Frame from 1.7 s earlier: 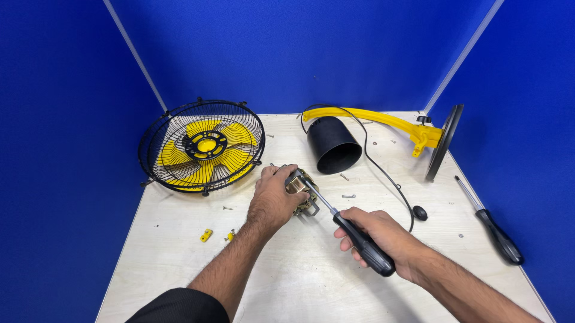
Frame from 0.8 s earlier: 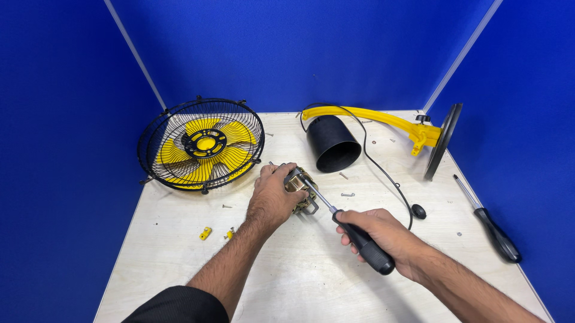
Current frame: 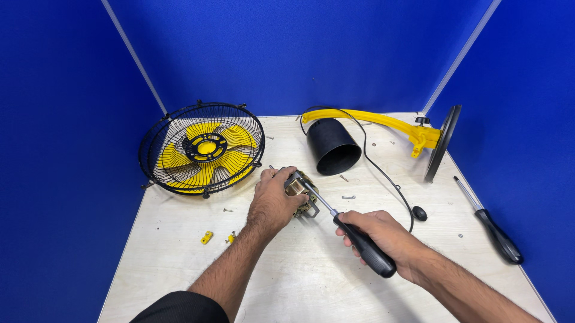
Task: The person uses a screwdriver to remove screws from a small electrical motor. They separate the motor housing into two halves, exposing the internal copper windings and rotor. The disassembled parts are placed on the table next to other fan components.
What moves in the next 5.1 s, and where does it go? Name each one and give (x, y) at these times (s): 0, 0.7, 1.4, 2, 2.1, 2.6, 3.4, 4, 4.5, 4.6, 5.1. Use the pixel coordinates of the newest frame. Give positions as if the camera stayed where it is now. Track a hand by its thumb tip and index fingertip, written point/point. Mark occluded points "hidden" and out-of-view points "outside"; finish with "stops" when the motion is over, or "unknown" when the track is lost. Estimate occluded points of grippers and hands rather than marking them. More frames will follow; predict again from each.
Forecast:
black-handled screwdriver: (356, 238) (357, 237) (356, 237) (356, 238) (355, 238) (357, 239) (357, 240) (353, 208) (322, 184) stops
left hand: (305, 198)/(292, 173) (304, 198)/(292, 172) (305, 198)/(292, 172) (305, 198)/(292, 172) (305, 198)/(292, 172) (305, 197)/(292, 172) (305, 199)/(292, 174) (306, 201)/(290, 174) (306, 202)/(291, 174) (306, 202)/(292, 174) (311, 210)/(297, 175)
right hand: (340, 216)/(341, 237) (340, 215)/(339, 232) (337, 228)/(346, 234) (340, 221)/(339, 236) (343, 217)/(340, 237) (342, 218)/(340, 239) (340, 223)/(342, 237) (328, 201)/(340, 212) (304, 183)/(309, 191) (306, 182)/(310, 189) (308, 188)/(314, 196)

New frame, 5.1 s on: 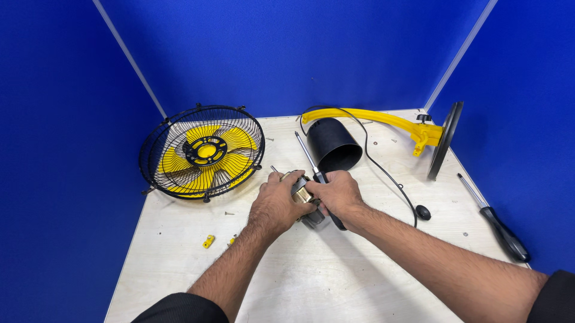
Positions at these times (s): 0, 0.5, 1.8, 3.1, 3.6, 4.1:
black-handled screwdriver: (325, 188) (352, 199) (321, 180) (365, 212) (351, 201) (338, 197)
left hand: (313, 210)/(298, 176) (310, 206)/(296, 177) (306, 203)/(297, 170) (306, 204)/(291, 170) (307, 204)/(290, 170) (306, 203)/(270, 170)
right hand: (310, 189)/(316, 197) (339, 199)/(343, 208) (297, 175)/(303, 182) (346, 210)/(349, 214) (335, 195)/(337, 196) (320, 193)/(321, 178)

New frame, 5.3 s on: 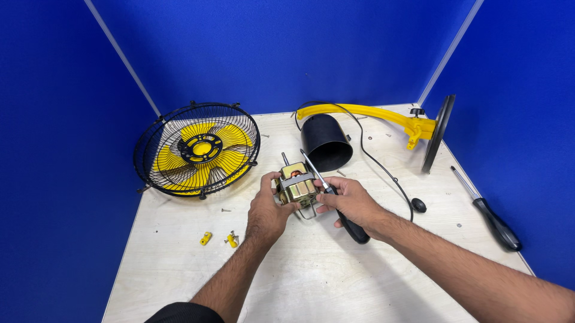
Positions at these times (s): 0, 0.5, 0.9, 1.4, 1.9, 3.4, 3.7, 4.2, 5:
black-handled screwdriver: (338, 203) (336, 202) (336, 205) (350, 225) (347, 223) (346, 225) (345, 224) (349, 214) (350, 220)
left hand: (298, 206)/(278, 175) (295, 205)/(275, 176) (298, 199)/(276, 174) (305, 186)/(285, 170) (301, 184)/(287, 170) (302, 186)/(287, 170) (302, 186)/(287, 171) (303, 185)/(288, 169) (303, 185)/(288, 165)
right hand: (320, 198)/(318, 186) (316, 196)/(312, 187) (321, 194)/(315, 189) (337, 212)/(331, 211) (333, 203)/(323, 212) (332, 204)/(329, 225) (330, 204)/(330, 226) (334, 211)/(347, 228) (332, 207)/(340, 222)

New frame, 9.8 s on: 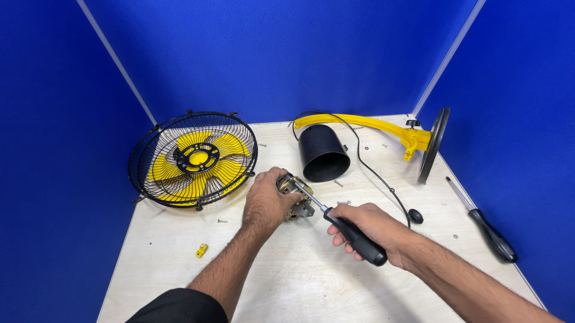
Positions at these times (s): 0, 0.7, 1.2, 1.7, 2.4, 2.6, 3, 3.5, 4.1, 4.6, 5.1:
right hand: (335, 214)/(335, 233) (333, 211)/(334, 234) (333, 214)/(334, 233) (325, 219)/(334, 232) (330, 214)/(333, 233) (327, 214)/(334, 233) (329, 212)/(332, 233) (333, 212)/(333, 235) (323, 219)/(334, 232) (331, 211)/(333, 236) (332, 212)/(331, 234)

